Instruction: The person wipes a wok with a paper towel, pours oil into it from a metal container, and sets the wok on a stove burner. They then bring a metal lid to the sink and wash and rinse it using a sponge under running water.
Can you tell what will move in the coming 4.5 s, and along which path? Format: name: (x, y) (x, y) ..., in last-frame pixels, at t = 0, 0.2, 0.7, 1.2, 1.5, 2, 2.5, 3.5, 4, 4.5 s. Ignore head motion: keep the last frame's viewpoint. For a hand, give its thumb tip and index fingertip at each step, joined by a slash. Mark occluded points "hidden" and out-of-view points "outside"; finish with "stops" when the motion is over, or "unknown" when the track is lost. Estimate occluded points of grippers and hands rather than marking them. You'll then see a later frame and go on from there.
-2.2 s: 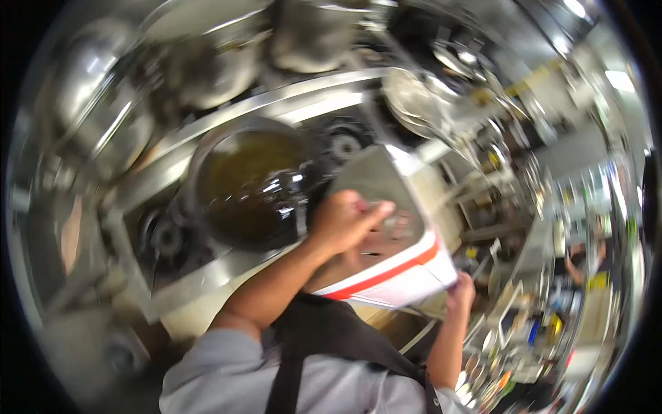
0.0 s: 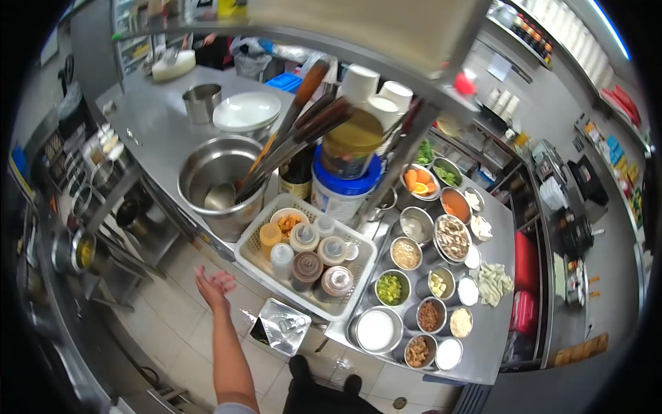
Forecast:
steel pot holding ladles and utensils: (222, 184) (222, 184) (221, 189) (166, 275) (192, 331) (251, 342) (273, 334) (276, 360) (276, 360) hidden
left hand: (198, 269)/(204, 266) (205, 205)/(209, 218) (204, 208)/(216, 212) (160, 311)/(166, 311) (195, 364)/(192, 359) (257, 366)/(253, 361) (279, 357)/(278, 354) outside unknown
right hand: outside (417, 413)/(416, 413) outside (432, 405)/(429, 408) (432, 396)/(431, 398) (432, 403)/(434, 405) (437, 404)/(438, 405) outside unknown

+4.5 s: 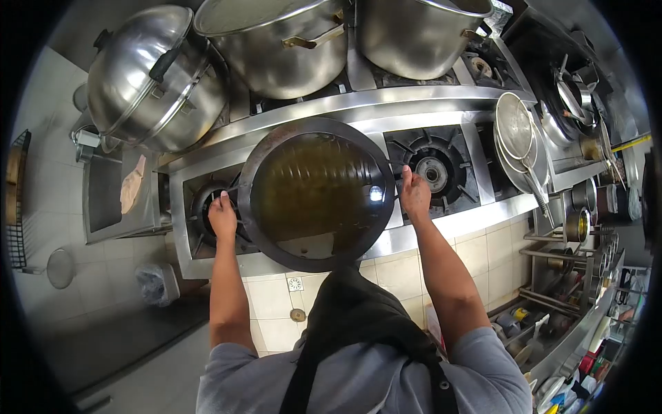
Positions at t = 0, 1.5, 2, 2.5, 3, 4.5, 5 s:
black two-handled wok with oil: (317, 194) (454, 158) (513, 114) (514, 74) (500, 56) (505, 55) (505, 55)
left hand: (224, 191)/(226, 207) (367, 135)/(365, 161) (457, 90)/(463, 107) (480, 55)/(486, 70) (471, 47)/(477, 59) (488, 88)/(483, 98) (415, 207)/(416, 214)
right hand: (407, 167)/(406, 184) (527, 130)/(525, 151) (556, 91)/(556, 105) (544, 53)/(547, 67) (523, 33)/(526, 44) (562, 108)/(562, 106) (525, 180)/(520, 177)

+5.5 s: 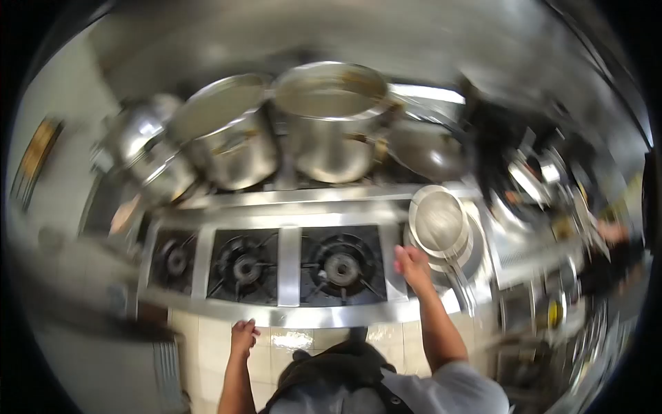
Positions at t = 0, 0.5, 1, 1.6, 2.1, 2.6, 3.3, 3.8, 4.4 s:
domed steel lid with black knob: (140, 129) (140, 129) (140, 129) (140, 129) (140, 129) (140, 129) (127, 120) (82, 152) (103, 218)
left hand: (252, 321)/(253, 327) (218, 360)/(222, 367) (157, 386)/(161, 391) (120, 338)/(121, 343) (106, 267)/(107, 273) (99, 121)/(101, 118) (98, 97)/(101, 97) (68, 166)/(74, 161) (86, 227)/(93, 222)
right hand: (399, 249)/(400, 262) (278, 322)/(280, 313) (158, 336)/(163, 327) (130, 184)/(137, 182) (133, 143)/(139, 154) (136, 142)/(141, 151) (166, 259)/(176, 264) (148, 252)/(156, 252) (115, 271)/(119, 260)

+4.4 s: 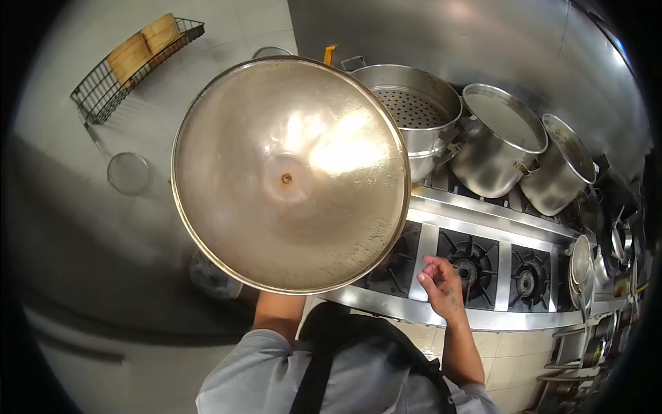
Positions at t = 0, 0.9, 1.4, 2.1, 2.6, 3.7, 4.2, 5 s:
domed steel lid with black knob: (290, 176) (231, 109) (229, 124) (229, 140) (248, 170) (267, 175) stops
left hand: (277, 183)/(292, 180) (189, 105)/(184, 114) (209, 113)/(200, 112) (214, 121)/(207, 121) (242, 145)/(237, 144) (257, 161)/(253, 154) (231, 130)/(231, 130) (224, 99)/(218, 96)
right hand: (420, 278)/(427, 261) (378, 264)/(388, 257) (342, 247)/(350, 241) (306, 208)/(311, 201) (272, 138)/(279, 141) (256, 112)/(257, 111) (243, 135)/(244, 137) (244, 149)/(250, 151)

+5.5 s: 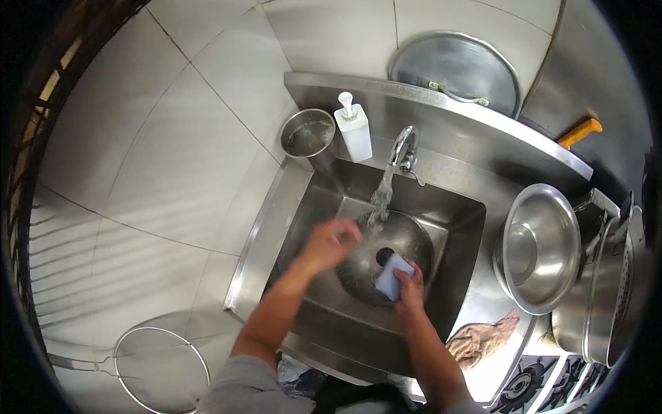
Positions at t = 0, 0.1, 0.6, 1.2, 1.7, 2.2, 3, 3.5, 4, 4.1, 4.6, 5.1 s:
domed steel lid with black knob: (385, 258) (385, 258) (385, 258) (385, 258) (385, 258) (385, 258) (377, 266) (364, 268) stops
light blue sponge: (393, 277) (401, 289) (405, 307) (404, 301) (395, 279) (422, 281) (402, 272) (384, 229) (385, 240) (403, 264) (370, 229) (375, 253)
small black scouring pad: hidden hidden hidden hidden (321, 192) (357, 231) (392, 270) (397, 259) (402, 248) stops
left hand: (356, 240)/(353, 235) (310, 158)/(311, 155) (300, 140)/(300, 138) (290, 134)/(293, 133) (313, 184)/(328, 184) (398, 212)/(399, 216) (382, 270)/(381, 259) (366, 264)/(356, 248) (363, 262)/(359, 250) (364, 263)/(359, 252) (362, 263)/(352, 252) (361, 263)/(359, 255)
right hand: (397, 271)/(408, 262) (405, 284)/(414, 273) (405, 300)/(412, 288) (402, 294)/(410, 281) (399, 272)/(404, 256) (423, 272)/(421, 264) (399, 262)/(412, 260) (376, 230)/(380, 226) (387, 241)/(391, 235) (399, 259)/(404, 253) (364, 235)/(365, 228) (370, 253)/(374, 245)

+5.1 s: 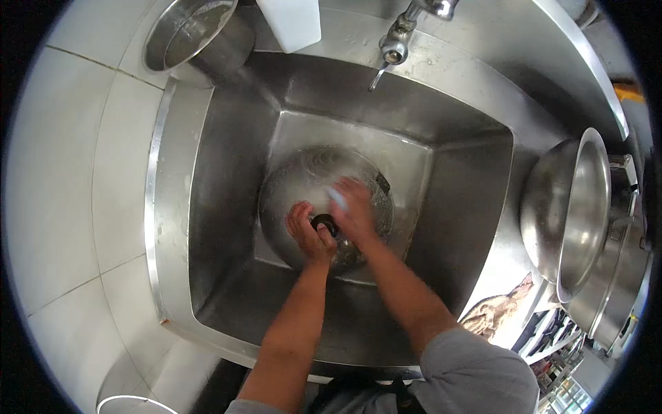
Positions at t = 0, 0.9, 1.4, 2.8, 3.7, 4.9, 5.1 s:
domed steel lid with black knob: (326, 212) (332, 205) (327, 209) (331, 207) (334, 200) (331, 216) (334, 218)
light blue sponge: (339, 198) (393, 160) (374, 205) (367, 226) (351, 170) (392, 187) (404, 202)
small black scouring pad: (382, 183) (389, 154) (355, 201) hidden hidden hidden hidden
left hand: (321, 221)/(314, 207) (326, 215)/(323, 207) (328, 214)/(322, 207) (324, 210)/(326, 198) (326, 201)/(325, 188) (261, 212)/(268, 219) (261, 213)/(266, 219)
right hand: (332, 199)/(336, 184) (394, 175)/(395, 149) (367, 208)/(367, 182) (361, 224)/(372, 209) (362, 175)/(368, 165) (384, 188)/(396, 179) (395, 202)/(405, 200)

